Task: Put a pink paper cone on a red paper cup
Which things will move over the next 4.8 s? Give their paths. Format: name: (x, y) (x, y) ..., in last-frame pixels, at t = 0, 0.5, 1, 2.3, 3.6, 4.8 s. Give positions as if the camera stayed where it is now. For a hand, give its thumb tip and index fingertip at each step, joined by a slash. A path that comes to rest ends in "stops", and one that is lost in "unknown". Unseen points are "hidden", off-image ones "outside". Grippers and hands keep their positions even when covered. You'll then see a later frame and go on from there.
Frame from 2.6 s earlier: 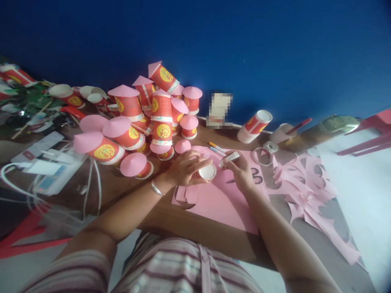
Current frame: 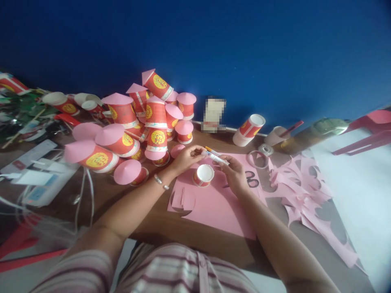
small white glue tube: (218, 160) (215, 159) (217, 161) (216, 169) (217, 174) (216, 174)
left hand: (207, 156)/(205, 152) (207, 158)/(205, 154) (208, 161)/(206, 156) (208, 189)/(202, 165) (207, 185)/(202, 166) (207, 185)/(202, 166)
right hand: (219, 162)/(220, 159) (222, 159)/(220, 159) (216, 163)/(217, 159) (218, 166)/(209, 167) (214, 174)/(207, 166) (214, 175)/(207, 166)

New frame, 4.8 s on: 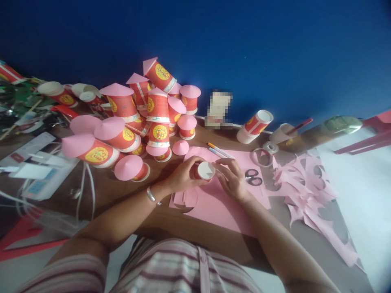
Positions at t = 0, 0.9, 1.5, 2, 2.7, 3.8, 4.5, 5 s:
right hand: (218, 173)/(211, 163) (222, 174)/(215, 163) (219, 173)/(212, 163) (219, 172)/(212, 163) (219, 169)/(213, 161) (218, 173)/(210, 162) (216, 171)/(208, 161) (216, 167)/(215, 171)

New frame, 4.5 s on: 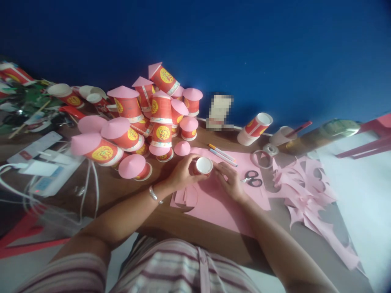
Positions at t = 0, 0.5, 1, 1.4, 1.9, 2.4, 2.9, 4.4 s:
short red paper cup: (202, 167) (203, 169) (211, 178) (211, 183) stops
pink paper cone: (182, 147) (182, 147) (182, 147) (182, 147) (190, 148) (199, 148) (209, 149) (210, 173)
small white glue tube: (221, 173) (225, 171) (222, 165) (223, 164) (223, 164) (222, 163) (223, 158) (223, 163)
left hand: (208, 177)/(201, 159) (208, 179)/(202, 161) (207, 182)/(208, 165) (186, 158)/(197, 148) (185, 151)/(191, 148) (192, 151)/(202, 145) (200, 157)/(216, 145) (207, 170)/(196, 173)
right hand: (216, 171)/(209, 161) (216, 167)/(215, 171) (218, 166)/(216, 163) (218, 164)/(217, 160) (218, 164)/(216, 160) (219, 164)/(216, 160) (223, 158)/(224, 153) (221, 177)/(220, 168)

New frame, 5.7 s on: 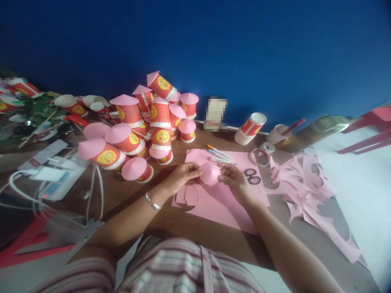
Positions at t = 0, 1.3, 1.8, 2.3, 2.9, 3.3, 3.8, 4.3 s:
left hand: (205, 172)/(198, 173) (202, 175)/(204, 158) (205, 178)/(206, 161) (200, 160)/(196, 165) (205, 159)/(197, 167) (206, 160)/(198, 167) (206, 160)/(199, 166) (209, 158)/(201, 164)
right hand: (218, 176)/(218, 167) (219, 175)/(226, 155) (211, 177)/(217, 155) stops

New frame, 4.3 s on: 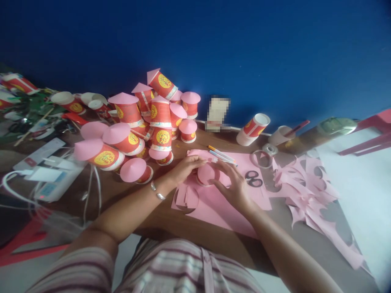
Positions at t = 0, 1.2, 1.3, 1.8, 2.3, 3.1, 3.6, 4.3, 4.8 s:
left hand: (211, 160)/(203, 166) (202, 169)/(211, 161) (202, 170)/(211, 160) (203, 171)/(211, 161) (203, 171)/(209, 157) (204, 167)/(204, 158) (206, 180)/(205, 158) stops

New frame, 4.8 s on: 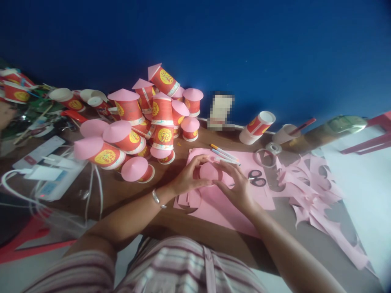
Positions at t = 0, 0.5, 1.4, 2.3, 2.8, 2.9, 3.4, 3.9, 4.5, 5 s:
left hand: (212, 181)/(211, 158) (214, 184)/(210, 161) (213, 182)/(212, 157) (211, 181)/(213, 158) (212, 181)/(214, 159) (212, 181)/(213, 158) (207, 174)/(205, 151) (206, 166)/(203, 158) stops
right hand: (213, 180)/(219, 160) (214, 180)/(218, 160) (222, 174)/(229, 156) (218, 178)/(224, 159) (217, 178)/(223, 160) (217, 178)/(223, 160) (224, 173)/(229, 156) (223, 162)/(222, 157) (214, 160)/(214, 154) (214, 161)/(215, 154)

